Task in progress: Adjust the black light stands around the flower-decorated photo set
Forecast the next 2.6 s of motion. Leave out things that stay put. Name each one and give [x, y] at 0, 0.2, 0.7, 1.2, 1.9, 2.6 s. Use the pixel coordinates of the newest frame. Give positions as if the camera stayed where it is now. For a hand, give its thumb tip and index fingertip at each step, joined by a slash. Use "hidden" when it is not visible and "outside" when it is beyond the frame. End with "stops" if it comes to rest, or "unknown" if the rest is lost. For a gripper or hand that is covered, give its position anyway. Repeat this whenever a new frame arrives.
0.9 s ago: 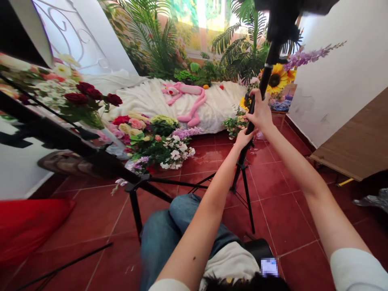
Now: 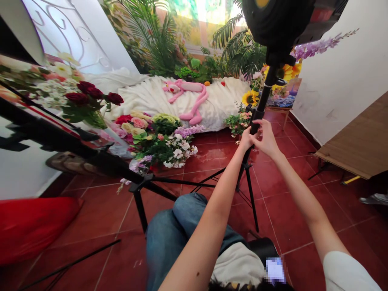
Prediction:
right hand: [251, 134]/[253, 124] [257, 147]/[262, 145] [255, 142]/[258, 150] [260, 138]/[258, 151] [252, 145]/[260, 145] [250, 141]/[260, 149]

